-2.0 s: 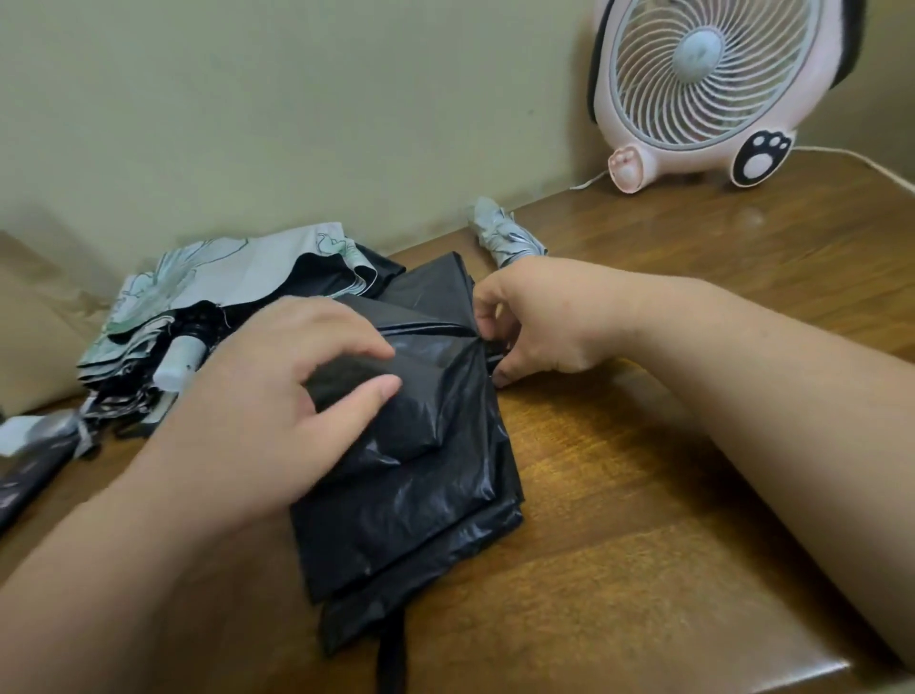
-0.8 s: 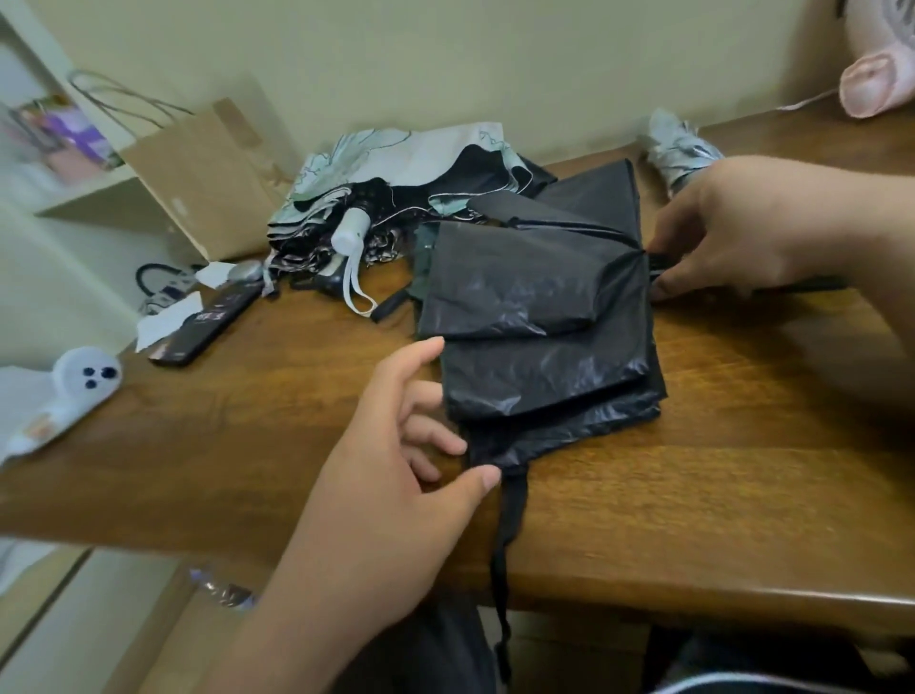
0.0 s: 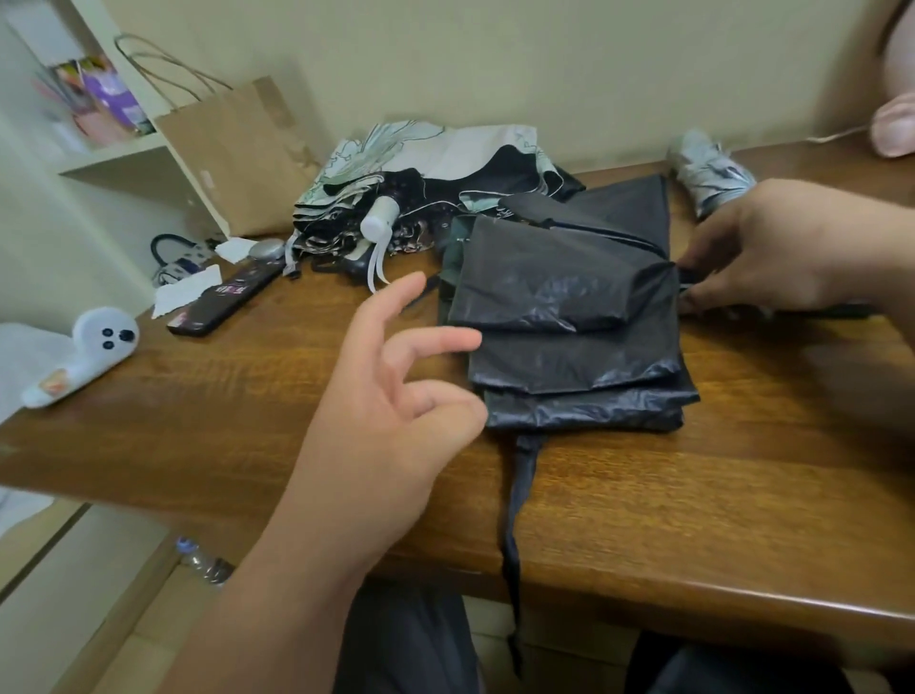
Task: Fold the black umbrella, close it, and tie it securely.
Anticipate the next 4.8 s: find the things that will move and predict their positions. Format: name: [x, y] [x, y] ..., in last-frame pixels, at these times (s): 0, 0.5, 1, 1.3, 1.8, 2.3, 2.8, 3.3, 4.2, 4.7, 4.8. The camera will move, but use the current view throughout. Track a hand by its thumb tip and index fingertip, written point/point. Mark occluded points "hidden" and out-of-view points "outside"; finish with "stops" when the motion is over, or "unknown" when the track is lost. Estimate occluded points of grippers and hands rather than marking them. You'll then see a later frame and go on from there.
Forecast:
black folding umbrella: [575, 303] [572, 305] [582, 307] [584, 313] [573, 314] [567, 316] [567, 322] [569, 322] [566, 277] [537, 246] [538, 257]
left hand: [482, 407]/[431, 271] [605, 470]/[617, 426] [668, 441]/[655, 452] [797, 539]/[676, 473] [493, 403]/[459, 340] [510, 388]/[499, 284] [511, 393]/[481, 338] [468, 281]/[435, 246] [514, 274]/[521, 270] [521, 244]/[496, 229] [512, 257]/[488, 245]
right hand: [668, 306]/[683, 284] [665, 308]/[685, 284] [671, 309]/[686, 277] [672, 309]/[683, 280] [677, 318]/[685, 281] [691, 396]/[668, 326] [639, 383]/[647, 384] [612, 151]/[640, 166] [668, 146]/[652, 138] [600, 188]/[595, 131] [595, 228]/[587, 179]

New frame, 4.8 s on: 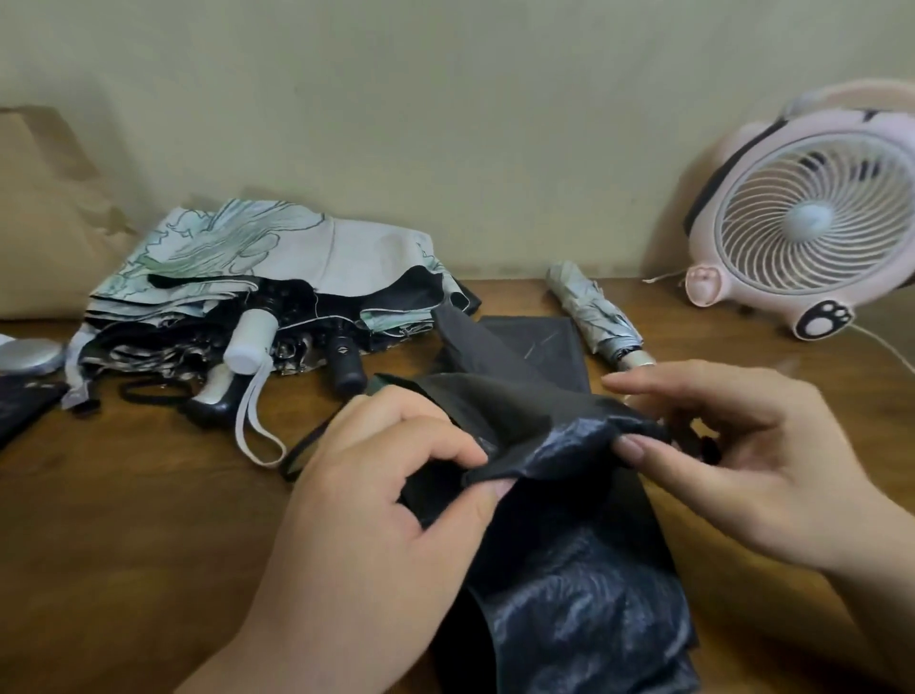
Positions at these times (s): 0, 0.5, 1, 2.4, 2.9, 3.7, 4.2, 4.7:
black folding umbrella: [550, 494] [572, 528] [555, 540] [550, 523] [551, 529] [546, 530] [547, 534] [535, 526]
left hand: [508, 483]/[485, 477] [570, 525]/[481, 403] [543, 531]/[494, 513] outside/[619, 503] [657, 683]/[635, 497] [635, 616]/[631, 513] outside/[672, 558] outside/[739, 654]
right hand: [615, 463]/[592, 396] [646, 521]/[628, 467] [660, 621]/[631, 568] [634, 508]/[635, 483] [624, 536]/[609, 491] [663, 620]/[645, 524] [690, 602]/[689, 588] [638, 532]/[603, 510]

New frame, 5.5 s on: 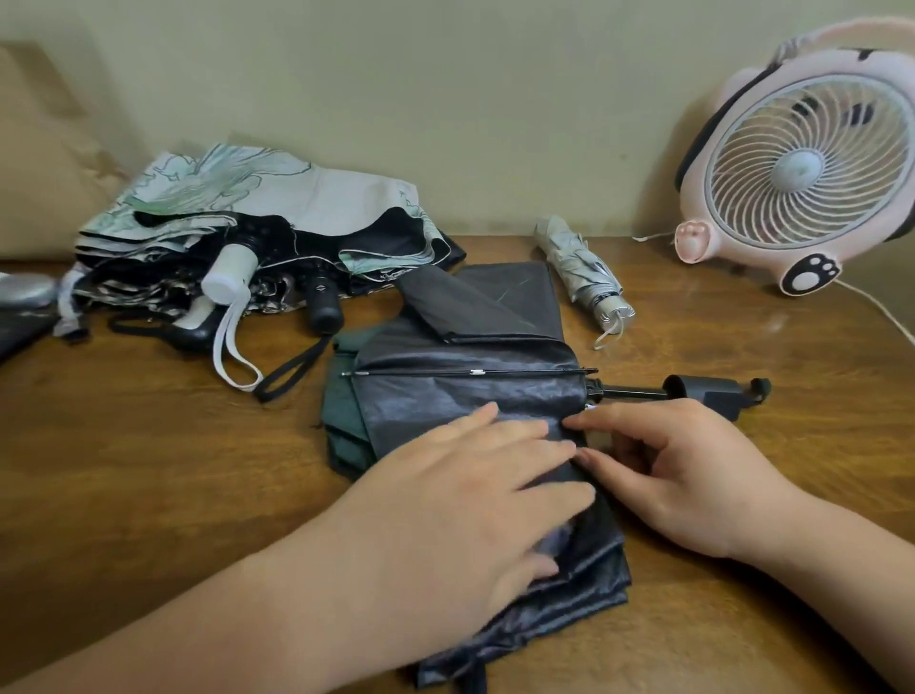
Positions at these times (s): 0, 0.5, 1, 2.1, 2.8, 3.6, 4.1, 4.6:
black folding umbrella: [483, 429] [471, 428] [472, 416] [497, 417] [490, 412] [493, 429] [497, 434] [501, 436]
left hand: [544, 550]/[572, 511] [569, 578]/[621, 525] [566, 550]/[588, 503] [457, 466]/[486, 422] [394, 365]/[376, 375] [427, 372]/[423, 321] [551, 507]/[529, 491] [562, 496]/[580, 416]
right hand: [579, 456]/[559, 420] [487, 347]/[474, 296] [586, 329]/[593, 329] [577, 404]/[576, 340] [665, 374]/[635, 362] [570, 452]/[559, 452] [570, 471]/[572, 447] [599, 492]/[583, 460]

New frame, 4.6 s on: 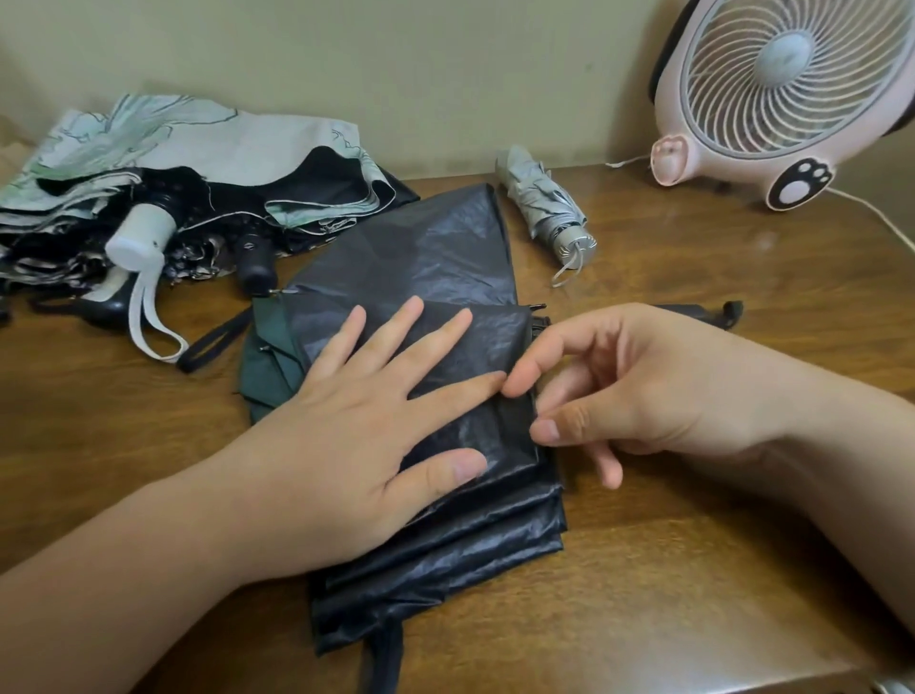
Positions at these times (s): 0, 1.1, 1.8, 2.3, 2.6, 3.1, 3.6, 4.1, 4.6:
black folding umbrella: [422, 386] [418, 386] [418, 384] [410, 383] [412, 382] [424, 371] [428, 372] [412, 359] [417, 393]
left hand: [483, 446]/[514, 358] [510, 453]/[509, 343] [440, 384]/[456, 293] [489, 460]/[472, 321] [492, 471]/[481, 327] [489, 471]/[478, 320] [485, 466]/[478, 318] [479, 446]/[491, 343] [325, 458]/[303, 468]
right hand: [535, 438]/[515, 405] [519, 436]/[523, 428] [510, 407]/[487, 356] [463, 458]/[496, 463] [470, 363]/[490, 388] [483, 196]/[488, 175] [469, 199]/[480, 200] [506, 132]/[497, 122] [521, 415]/[502, 414]

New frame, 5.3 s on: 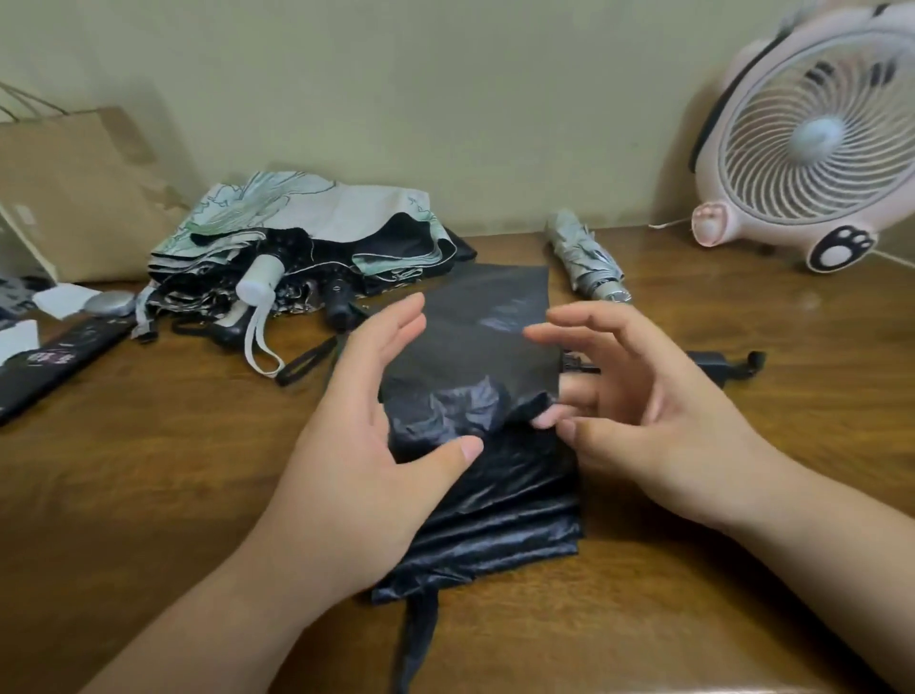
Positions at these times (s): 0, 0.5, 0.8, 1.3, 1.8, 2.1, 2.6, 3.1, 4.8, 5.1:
black folding umbrella: [479, 422] [483, 411] [472, 412] [475, 410] [473, 413] [467, 415] [474, 413] [464, 409] stops
left hand: [470, 447]/[435, 303] [452, 456]/[453, 380] [453, 470]/[473, 430] [467, 486]/[476, 445] [387, 461]/[399, 455] [517, 384]/[511, 317] [535, 442]/[514, 335] [522, 444]/[496, 315] [489, 405]/[459, 322] [505, 515]/[468, 344]
right hand: [560, 430]/[542, 329] [570, 421]/[556, 323] [574, 416]/[555, 340] [577, 429]/[550, 370] [547, 442]/[549, 442] [549, 452]/[542, 457] [534, 373]/[515, 330] [453, 376]/[465, 311] [458, 397]/[482, 317] [455, 427]/[474, 333]

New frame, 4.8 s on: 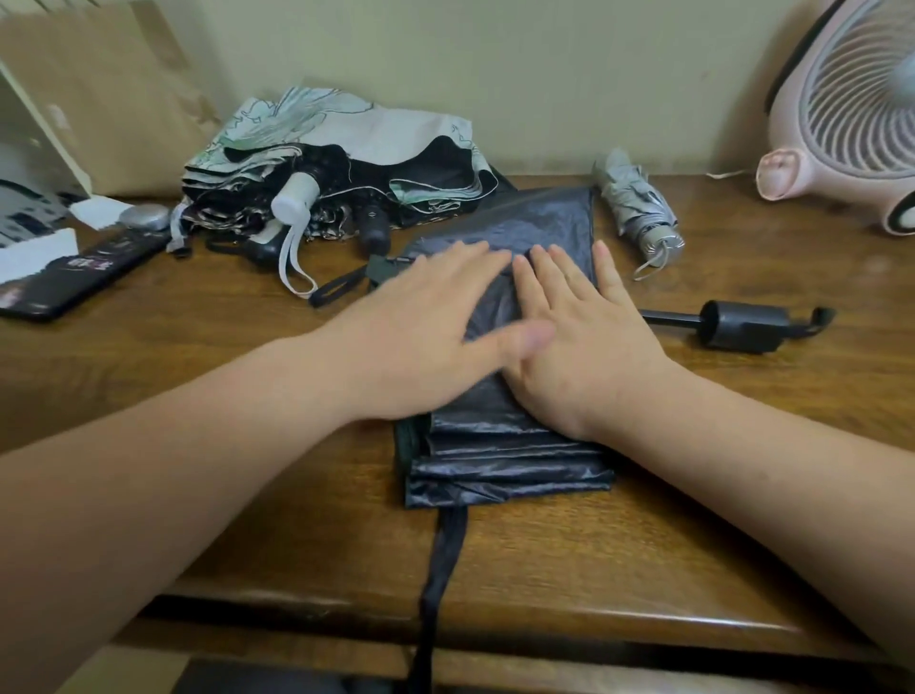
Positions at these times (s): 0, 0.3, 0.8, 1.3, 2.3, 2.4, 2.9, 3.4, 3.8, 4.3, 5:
black folding umbrella: [500, 336] [498, 337] [507, 342] [512, 342] [513, 337] [513, 335] [506, 351] [510, 355] stops
left hand: [529, 332]/[500, 251] [536, 442]/[507, 275] [534, 396]/[511, 276] [543, 402]/[520, 263] [487, 251]/[424, 196] [487, 267]/[433, 190] [461, 368]/[456, 316] [527, 349]/[494, 323] [561, 355]/[548, 256] [553, 376]/[553, 371] [566, 408]/[548, 257]
right hand: [495, 326]/[524, 248] [490, 354]/[514, 264] [552, 378]/[535, 356] [565, 175]/[571, 185] [600, 224]/[588, 179] [595, 230]/[579, 198] [560, 332]/[556, 315] [552, 368]/[548, 325] [572, 366]/[600, 366] [560, 353]/[540, 285] [549, 350]/[557, 209]

